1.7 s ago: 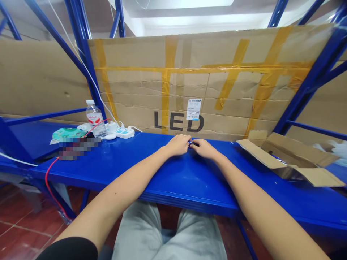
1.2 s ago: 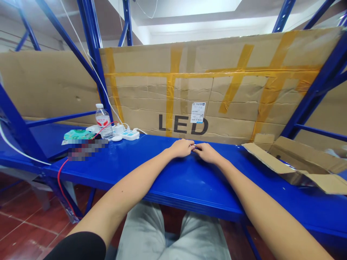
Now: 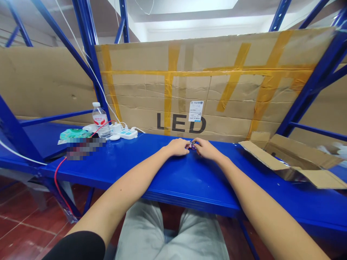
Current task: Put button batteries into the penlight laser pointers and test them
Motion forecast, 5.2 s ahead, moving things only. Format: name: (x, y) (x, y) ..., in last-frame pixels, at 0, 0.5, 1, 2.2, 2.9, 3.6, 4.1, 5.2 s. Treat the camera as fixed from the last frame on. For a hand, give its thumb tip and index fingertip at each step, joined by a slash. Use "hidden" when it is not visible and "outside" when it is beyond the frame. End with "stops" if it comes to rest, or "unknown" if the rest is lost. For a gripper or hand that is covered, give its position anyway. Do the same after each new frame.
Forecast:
blue penlight laser pointer: hidden hidden hidden (185, 146) (184, 147) (180, 152) (177, 156) (180, 156)
left hand: (187, 151)/(187, 150) (187, 152)/(185, 154) (179, 151)/(183, 149) (183, 152)/(182, 152) (186, 152)/(184, 151) (176, 152)/(176, 150) (176, 152)/(179, 150) (189, 146)/(188, 142)
right hand: (195, 145)/(192, 146) (194, 149)/(192, 152) (193, 152)/(191, 153) (191, 148)/(188, 151) (190, 147)/(187, 150) (193, 147)/(194, 152) (192, 148)/(191, 152) (190, 143)/(192, 148)

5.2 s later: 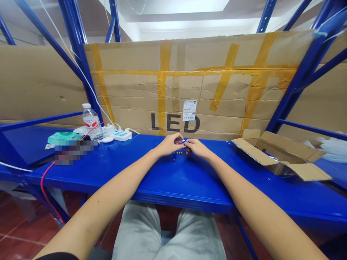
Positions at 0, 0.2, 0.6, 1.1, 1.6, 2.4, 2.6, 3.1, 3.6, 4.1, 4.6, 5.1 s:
left hand: (184, 146)/(183, 142) (183, 144)/(182, 143) (179, 141)/(182, 139) (184, 143)/(184, 143) (176, 142)/(179, 138) (174, 146)/(175, 147) (175, 147)/(180, 150) (176, 152)/(181, 154) (174, 154)/(183, 158) (172, 145)/(176, 146) (176, 149)/(175, 152) (173, 146)/(173, 148)
right hand: (184, 143)/(186, 148) (182, 143)/(185, 147) (182, 144)/(176, 136) (186, 141)/(181, 141) (190, 145)/(187, 144) (190, 155)/(192, 155) (193, 151)/(187, 152) (193, 153)/(181, 153) (193, 153)/(184, 156) (194, 147)/(187, 150) (193, 147)/(188, 150) (193, 150)/(189, 151)

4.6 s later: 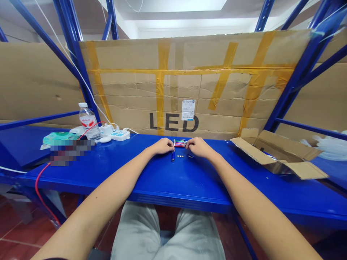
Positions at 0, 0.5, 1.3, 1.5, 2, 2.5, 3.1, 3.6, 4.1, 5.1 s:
left hand: (174, 149)/(174, 151) (171, 146)/(171, 148) (177, 138)/(175, 145) (184, 139)/(181, 147) (184, 141)/(181, 148) (179, 149)/(182, 149) (183, 141)/(186, 141) (182, 143)/(182, 140) (182, 140)/(183, 140) (181, 141)/(181, 144)
right hand: (191, 147)/(187, 150) (192, 149)/(187, 151) (193, 160)/(191, 160) (190, 149)/(190, 151) (188, 148)/(184, 147) (186, 150)/(183, 150) (183, 144)/(183, 144) (182, 145)/(185, 146) stops

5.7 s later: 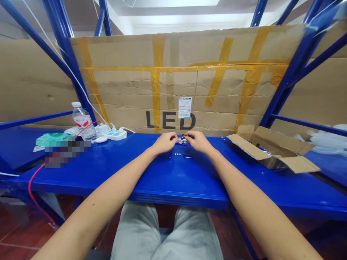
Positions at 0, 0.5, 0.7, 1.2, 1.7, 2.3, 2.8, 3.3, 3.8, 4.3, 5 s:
red penlight laser pointer: (178, 136) (184, 142) (183, 142) (173, 129) (176, 141) hidden hidden hidden hidden hidden hidden
left hand: (177, 138)/(177, 142) (180, 146)/(181, 148) (178, 148)/(180, 149) (174, 132)/(175, 131) (173, 143)/(180, 145) (175, 144)/(181, 147) (174, 145)/(180, 149) (174, 146)/(178, 151) stops
right hand: (185, 137)/(183, 140) (190, 142)/(188, 144) (189, 143)/(187, 146) (193, 136)/(193, 136) (187, 140)/(188, 142) (186, 142)/(185, 144) (185, 142)/(184, 144) (182, 143)/(182, 146) stops

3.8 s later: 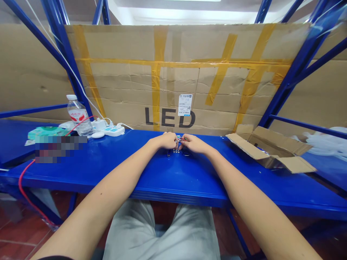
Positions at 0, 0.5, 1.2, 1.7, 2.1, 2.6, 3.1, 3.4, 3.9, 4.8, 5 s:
red penlight laser pointer: hidden hidden hidden (158, 135) (159, 143) (159, 146) (162, 149) (163, 150) (164, 151) stops
left hand: (174, 146)/(177, 149) (174, 146)/(177, 150) (173, 146)/(177, 150) (158, 138)/(159, 135) (160, 145)/(157, 146) (160, 146)/(160, 145) (164, 149)/(163, 148) (164, 149)/(164, 149) (163, 149)/(165, 148) (166, 150)/(166, 148) (167, 150)/(167, 149)

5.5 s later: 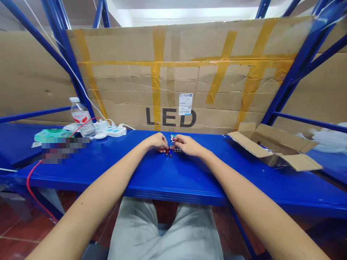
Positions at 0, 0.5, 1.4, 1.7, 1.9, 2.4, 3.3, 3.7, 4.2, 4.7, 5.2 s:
left hand: (169, 150)/(168, 148) (168, 150)/(168, 149) (168, 151)/(168, 148) (169, 152)/(167, 148) (168, 151)/(167, 148) (168, 150)/(168, 148) (169, 150)/(168, 148) (169, 150)/(168, 147) (174, 138)/(174, 136) (176, 135)/(176, 136) (178, 137)/(177, 136)

